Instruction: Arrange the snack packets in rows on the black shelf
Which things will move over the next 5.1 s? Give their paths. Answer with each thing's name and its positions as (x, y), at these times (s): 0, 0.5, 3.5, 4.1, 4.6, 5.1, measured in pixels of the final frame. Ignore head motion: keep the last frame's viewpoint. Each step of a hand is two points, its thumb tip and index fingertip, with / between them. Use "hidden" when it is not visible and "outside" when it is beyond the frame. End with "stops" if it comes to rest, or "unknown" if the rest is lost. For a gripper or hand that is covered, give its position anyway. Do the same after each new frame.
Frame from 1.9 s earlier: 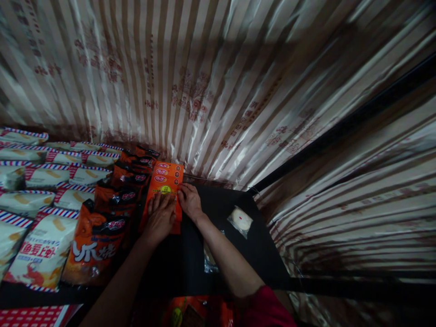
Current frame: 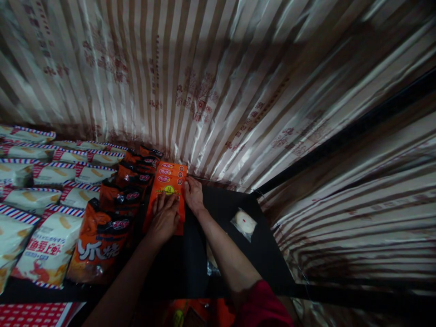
orange snack packet with yellow label: (191, 314) (191, 314) (183, 325) outside outside outside
right hand: (186, 183)/(184, 178) (192, 199)/(189, 190) (202, 318)/(196, 307) (195, 324)/(197, 295) outside/(196, 325) outside

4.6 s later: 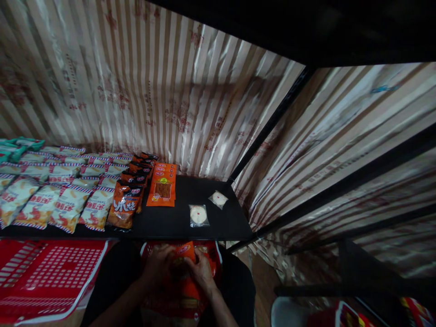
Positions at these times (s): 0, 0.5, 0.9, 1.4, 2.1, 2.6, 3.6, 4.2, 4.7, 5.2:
orange snack packet with yellow label: (180, 263) (177, 264) (175, 260) (174, 255) (175, 248) (172, 245) (169, 239) (170, 238) stops
left hand: (172, 251)/(178, 255) (170, 243)/(174, 243) (167, 236)/(170, 233) (165, 235)/(159, 223) (167, 244)/(169, 242) (163, 240)/(165, 242) (160, 231)/(156, 229) (159, 233)/(155, 230) (161, 234)/(162, 233) (164, 237)/(167, 232)
right hand: (185, 257)/(185, 253) (184, 261)/(179, 255) (184, 253)/(176, 256) (185, 249)/(178, 252) (185, 242)/(179, 247) (182, 242)/(176, 244) (176, 250)/(172, 242) (174, 251)/(171, 244) (174, 251)/(171, 248) (170, 253)/(166, 245)

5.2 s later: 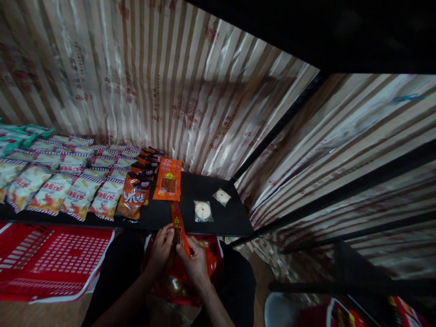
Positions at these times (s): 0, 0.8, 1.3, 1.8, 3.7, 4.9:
orange snack packet with yellow label: (179, 230) (173, 230) (172, 230) (171, 229) (175, 220) (175, 197)
left hand: (172, 230)/(174, 226) (178, 240)/(177, 237) (172, 234)/(172, 237) (168, 229)/(170, 235) (171, 211)/(168, 211) (168, 188)/(166, 186)
right hand: (179, 245)/(175, 237) (174, 252)/(170, 238) (170, 256)/(169, 236) (167, 259)/(167, 238) (188, 222)/(187, 223) (186, 195)/(185, 197)

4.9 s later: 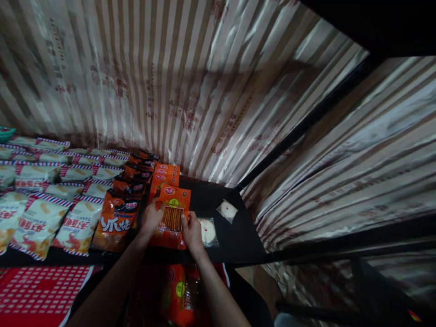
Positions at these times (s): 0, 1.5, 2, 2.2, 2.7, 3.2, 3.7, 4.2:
orange snack packet with yellow label: (171, 215) (166, 205) stops
left hand: (162, 204)/(160, 199) (161, 198)/(159, 192) (160, 197)/(157, 191) (160, 197)/(157, 191) (167, 200)/(165, 192) (170, 205)/(171, 196) stops
right hand: (184, 214)/(182, 217) (178, 204)/(179, 198) (176, 203)/(177, 197) (176, 203)/(177, 197) (175, 203)/(176, 197) (175, 203)/(176, 197) (175, 205)/(177, 197) (177, 206)/(177, 199)

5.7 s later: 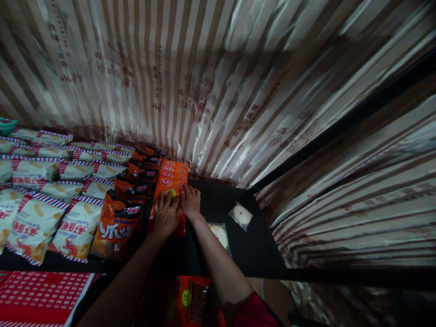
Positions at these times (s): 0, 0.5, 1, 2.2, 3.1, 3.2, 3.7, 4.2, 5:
left hand: (178, 209)/(179, 198) (178, 209)/(178, 197) (178, 209)/(179, 198) (178, 210)/(179, 197) (178, 209)/(178, 197) (178, 208)/(179, 197) (179, 208)/(179, 198) (180, 227)/(184, 216) (181, 324)/(194, 309)
right hand: (183, 191)/(183, 185) (185, 192)/(184, 185) (185, 193)/(184, 185) (185, 192)/(184, 185) (185, 191)/(186, 184) (186, 190)/(186, 184) (188, 194)/(188, 187) (189, 218)/(182, 208) (191, 309)/(178, 294)

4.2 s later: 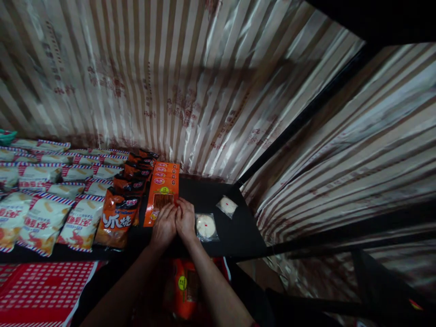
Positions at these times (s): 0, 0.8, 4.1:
left hand: (173, 216)/(177, 208) (177, 293)/(188, 281) unknown
right hand: (181, 208)/(175, 201) (185, 280)/(174, 270) (178, 295)/(185, 275)

